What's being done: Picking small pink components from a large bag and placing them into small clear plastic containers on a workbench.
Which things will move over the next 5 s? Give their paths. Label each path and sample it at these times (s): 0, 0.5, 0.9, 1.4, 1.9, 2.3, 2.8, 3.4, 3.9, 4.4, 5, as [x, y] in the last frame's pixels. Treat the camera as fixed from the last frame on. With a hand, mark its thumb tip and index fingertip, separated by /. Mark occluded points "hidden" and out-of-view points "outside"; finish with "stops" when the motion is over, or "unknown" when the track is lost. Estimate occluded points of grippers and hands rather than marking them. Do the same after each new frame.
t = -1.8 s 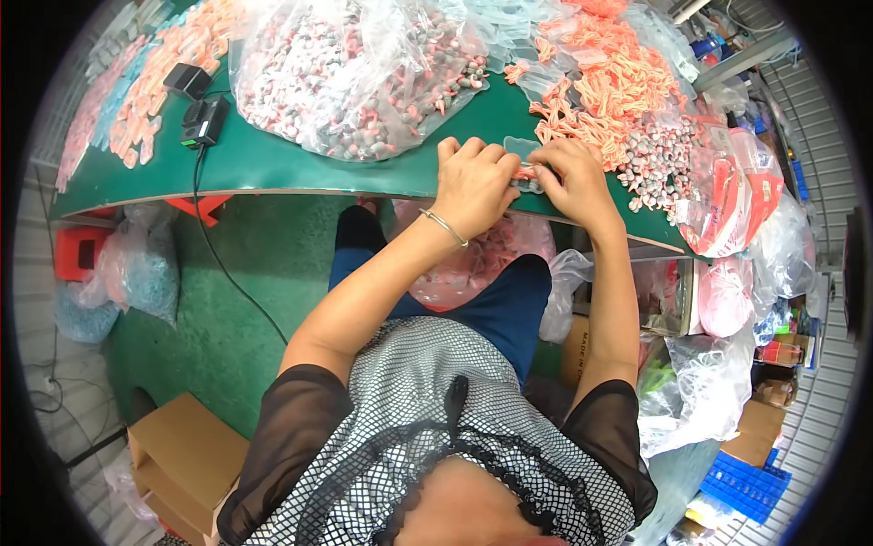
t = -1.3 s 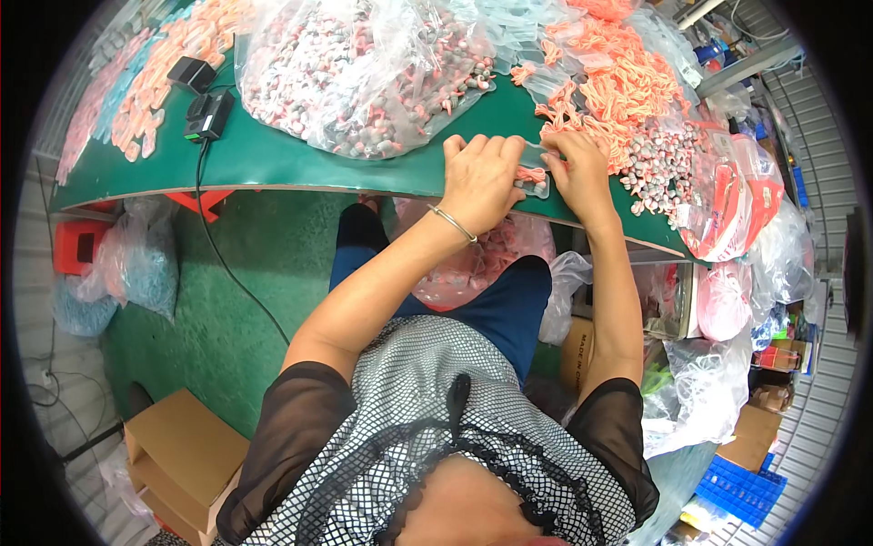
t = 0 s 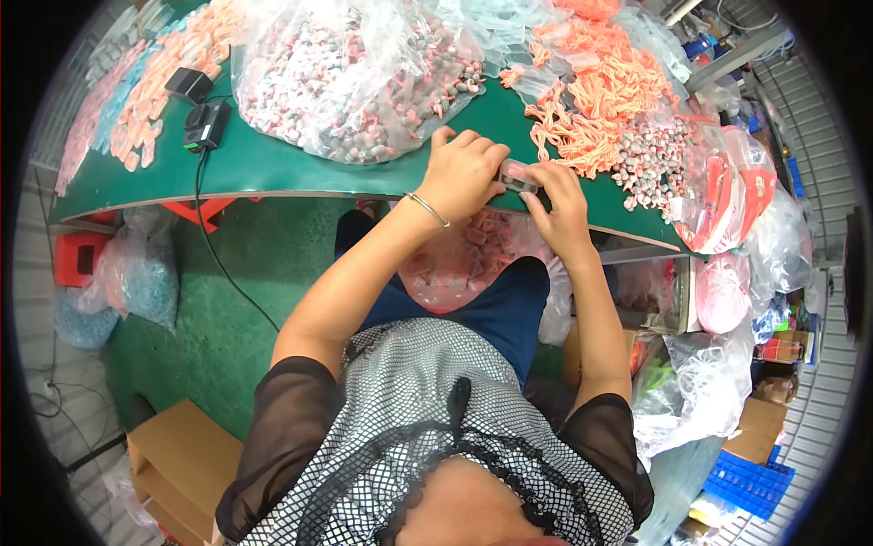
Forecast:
small clear plastic case: [518, 176] [521, 176] [525, 174] [502, 174] [488, 217] hidden hidden hidden hidden hidden hidden
small clear plastic case: hidden hidden hidden hidden hidden [534, 88] [511, 145] [503, 154] [503, 154] [505, 152] [503, 160]
coiled orange cord: hidden hidden hidden hidden hidden hidden hidden [559, 175] [559, 175] [551, 161] [540, 146]
pink and grey earplug: hidden hidden hidden hidden hidden hidden hidden hidden [477, 145] [500, 165] [499, 172]
pink and grey earplug: hidden hidden hidden hidden hidden hidden hidden hidden [620, 179] [509, 166] [510, 175]
left hand: [497, 187]/[505, 159] [496, 194]/[503, 169] [513, 178]/[512, 163] [494, 184]/[498, 153] [481, 230]/[478, 209] [470, 262]/[472, 252] [491, 177]/[494, 170] [482, 107]/[484, 101] [473, 149]/[472, 140] [494, 165]/[496, 158] [491, 189]/[493, 158]
right hand: [529, 195]/[529, 171] [529, 194]/[530, 170] [529, 184]/[530, 164] [502, 182]/[504, 160] [519, 167]/[529, 148] [530, 99]/[537, 93] [513, 174]/[517, 163] [618, 198]/[620, 190] [620, 184]/[624, 175] [518, 172]/[521, 166] [538, 155]/[542, 151]

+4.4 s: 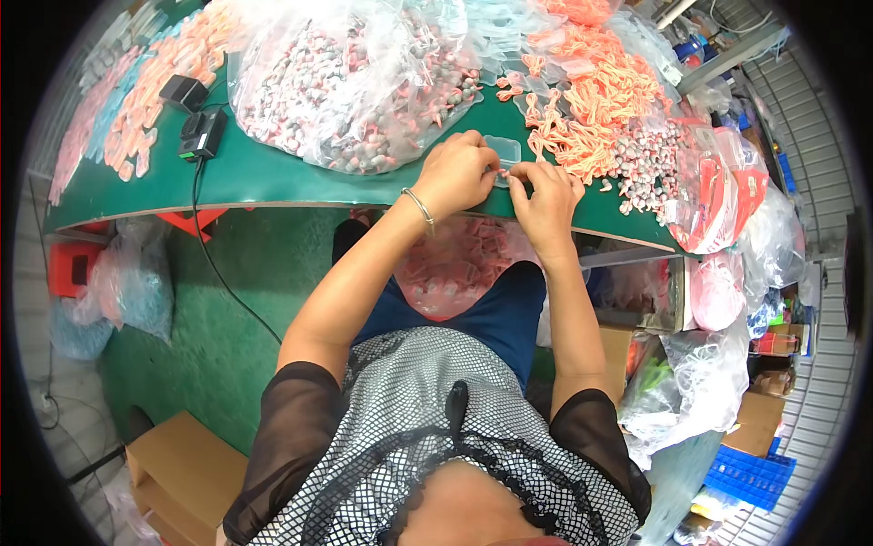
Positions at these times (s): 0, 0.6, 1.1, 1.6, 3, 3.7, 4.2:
small clear plastic case: hidden hidden hidden hidden [503, 144] [505, 173] [501, 177]
coiled orange cord: [546, 168] [535, 152] [499, 175] [504, 177] hidden hidden hidden
coiled orange cord: hidden hidden hidden hidden [499, 152] [502, 181] [505, 184]
left hand: [491, 173]/[493, 166] [488, 197]/[490, 166] [488, 197]/[493, 166] [490, 196]/[494, 157] [471, 282]/[469, 274] [478, 163]/[496, 152] [475, 183]/[476, 178]
right hand: [514, 179]/[518, 173] [534, 163]/[538, 158] [509, 181]/[505, 169] [518, 162]/[519, 147] [517, 169]/[518, 162] [518, 188]/[518, 178] [522, 182]/[517, 173]

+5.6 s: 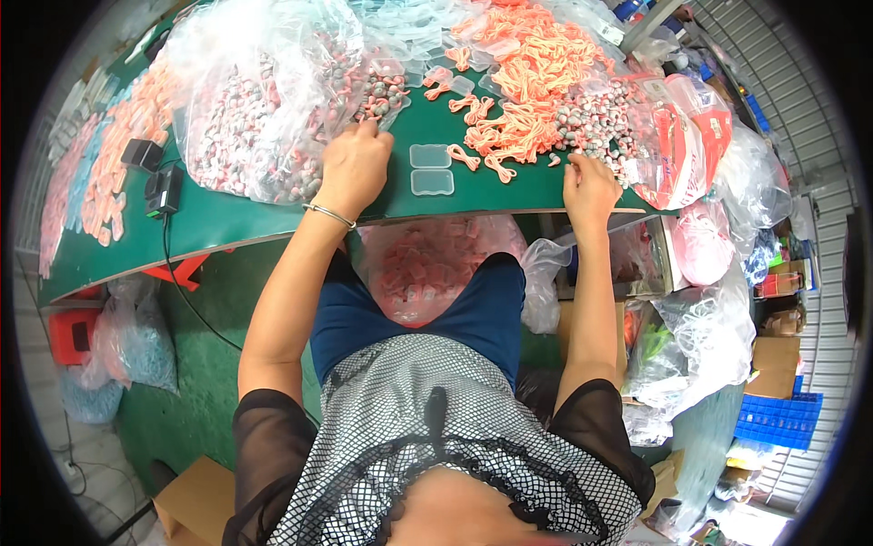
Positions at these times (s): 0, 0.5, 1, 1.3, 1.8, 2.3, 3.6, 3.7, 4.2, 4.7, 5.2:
small clear plastic case: [431, 169] [431, 169] [432, 168] [432, 170] [430, 173] [438, 174] [420, 183] [415, 190] stops
small clear plastic case: hidden hidden hidden hidden hidden hidden hidden hidden [449, 117] [445, 172] [445, 172]
coiled orange cord: [464, 157] [464, 157] [462, 152] [461, 149] [437, 178] [444, 178] [426, 180] [422, 185] [409, 186] stops
pink and grey earplug: hidden [409, 153] [429, 177] [430, 182] [428, 187] hidden hidden hidden hidden hidden hidden
pink and grey earplug: [569, 161] [516, 170] [440, 174] [443, 182] [440, 190] [451, 190] hidden hidden hidden hidden hidden
left hand: [375, 146]/[378, 142] [403, 157]/[398, 150] [428, 184]/[424, 177] [434, 194]/[424, 167] [434, 202]/[425, 167] [435, 202]/[426, 160] [417, 197]/[408, 182] [411, 202]/[405, 185] [381, 120]/[383, 112] [391, 137]/[390, 132] [399, 150]/[396, 145]
right hand: [567, 166]/[569, 157] [519, 172]/[518, 165] [447, 177]/[443, 173] [464, 160]/[459, 151] [450, 173]/[446, 166] [456, 155]/[452, 143] [454, 97]/[459, 85] [460, 90]/[466, 83] [478, 109]/[479, 102] [494, 165]/[493, 157] [582, 184]/[584, 175]

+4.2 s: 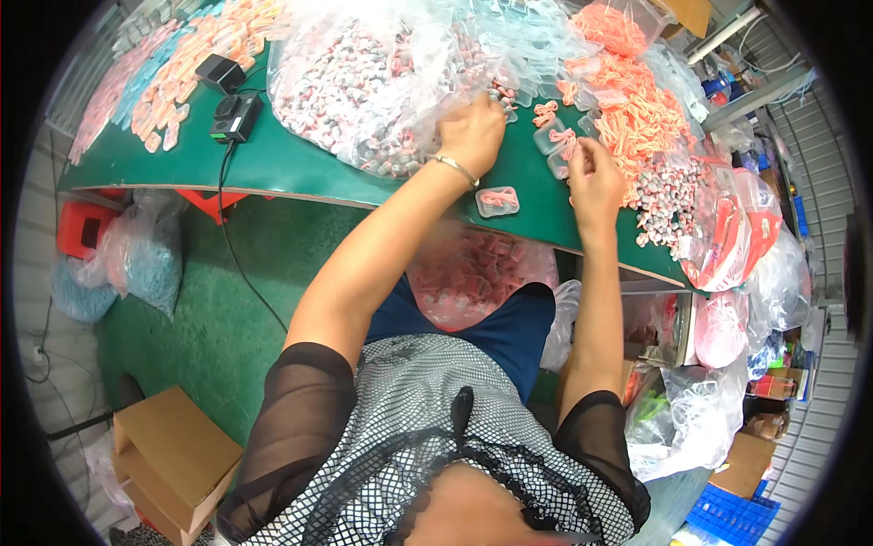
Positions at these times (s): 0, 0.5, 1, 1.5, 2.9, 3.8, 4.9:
small clear plastic case: [557, 149] [536, 197] [536, 197] [536, 197] [541, 206] [541, 215] [538, 216]
coiled orange cord: hidden hidden [579, 211] [579, 211] [543, 204] [539, 209] [543, 232]
pink and grey earplug: hidden hidden hidden [520, 175] [531, 214] hidden hidden
pink and grey earplug: hidden hidden [640, 238] [624, 235] [542, 219] [545, 224] hidden
left hand: [484, 125]/[488, 118] [490, 145]/[490, 140] [492, 160]/[491, 153] [514, 176]/[516, 169] [528, 229]/[536, 194] [528, 226]/[540, 183] [512, 243]/[531, 214]
right hand: [578, 149]/[581, 143] [576, 205]/[578, 197] [640, 245]/[644, 237] [625, 237]/[629, 231] [553, 209]/[555, 200] [553, 217]/[556, 201] [542, 30]/[560, 15]

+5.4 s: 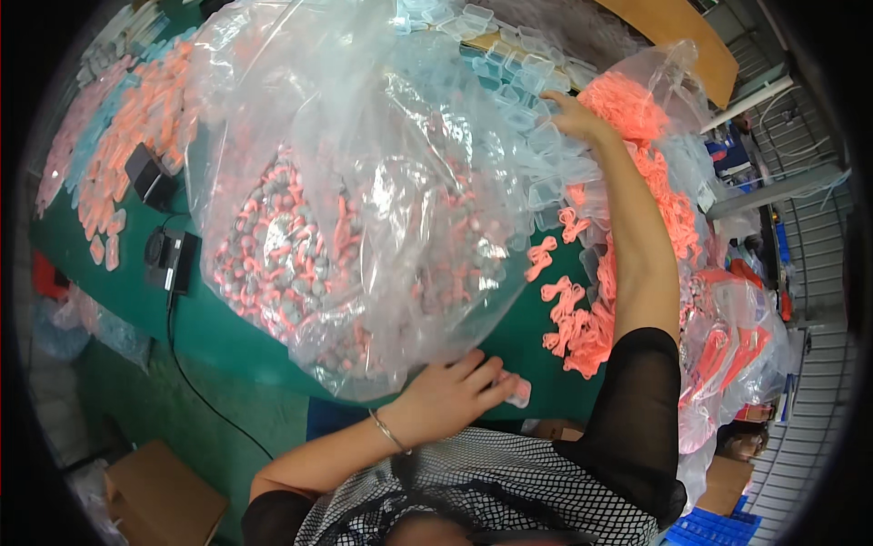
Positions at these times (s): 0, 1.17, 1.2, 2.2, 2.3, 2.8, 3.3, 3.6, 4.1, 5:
small clear plastic case: [514, 389] [496, 435] [491, 438] hidden hidden hidden hidden hidden hidden hidden
bunch of clear plastic cases: [546, 130] [567, 248] [567, 250] [575, 263] stops
coiled orange cord: [517, 388] [501, 421] [496, 425] hidden hidden hidden hidden hidden hidden hidden
coiled orange cord: hidden hidden hidden hidden hidden hidden [565, 345] [564, 346] [563, 346] [523, 365]
pink and grey earplug: hidden hidden hidden hidden hidden hidden [507, 349] [515, 371] [515, 372] hidden
pink and grey earplug: hidden hidden hidden hidden hidden hidden [615, 368] [522, 377] [525, 377] [524, 386]
left hand: [483, 399]/[512, 380] [480, 424]/[494, 416] [476, 433]/[488, 423] [465, 302]/[469, 293] [455, 279]/[459, 271] [453, 269]/[453, 261] [506, 351]/[504, 341] [514, 376]/[511, 369] [508, 384]/[516, 361] [507, 387]/[522, 361]
right hand: [534, 121]/[541, 92] [512, 274]/[513, 244] [508, 278]/[509, 250] [534, 355]/[541, 350] [528, 360]/[539, 357] [532, 363]/[543, 362] [613, 370]/[617, 368] [537, 380]/[538, 378] [569, 364]/[573, 357] [543, 371]/[551, 354]

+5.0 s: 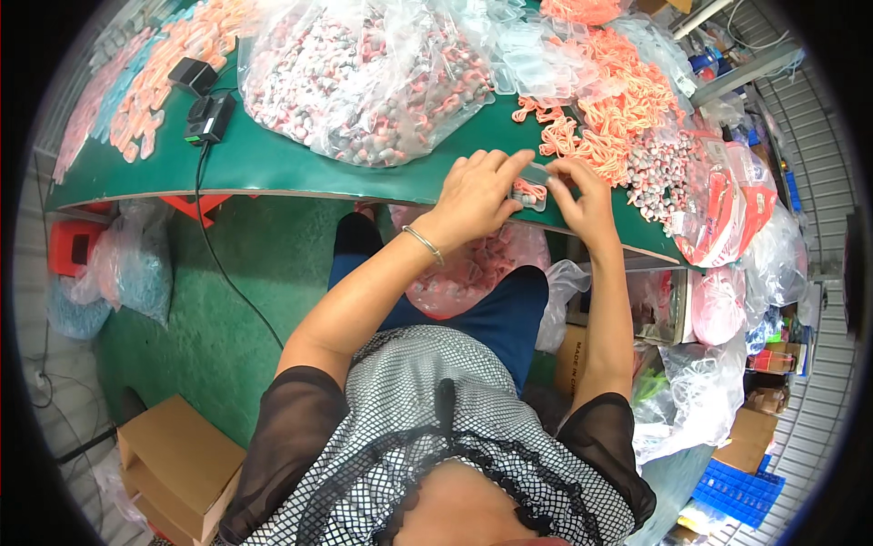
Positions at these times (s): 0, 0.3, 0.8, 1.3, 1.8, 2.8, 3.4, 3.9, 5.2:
small clear plastic case: [531, 187] [530, 183] [487, 182] [477, 179] [477, 179] [477, 179] hidden hidden hidden
small clear plastic case: hidden hidden hidden [527, 159] [525, 187] [531, 190] [531, 190] [532, 190] [533, 200]
coiled orange cord: [529, 190] [516, 186] [491, 180] [477, 174] [477, 174] [477, 174] hidden hidden hidden
coiled orange cord: hidden hidden hidden hidden hidden hidden hidden [560, 163] [529, 201]
pink and grey earplug: hidden hidden hidden hidden hidden [594, 196] [555, 194] [536, 202] [535, 213]
left hand: [516, 202]/[524, 166] [516, 188]/[520, 168] [474, 192]/[479, 176] [461, 100]/[462, 93] [450, 98]/[453, 99] [474, 118]/[480, 112] [520, 178]/[525, 175] [518, 216]/[525, 198] [514, 219]/[527, 192]
right hand: [548, 187]/[551, 166] [531, 196]/[536, 175] [501, 98]/[508, 89] [536, 179]/[538, 172] [542, 218]/[549, 211] [596, 199]/[597, 190] [554, 198]/[561, 189] [554, 180]/[561, 179] [547, 209]/[540, 198]

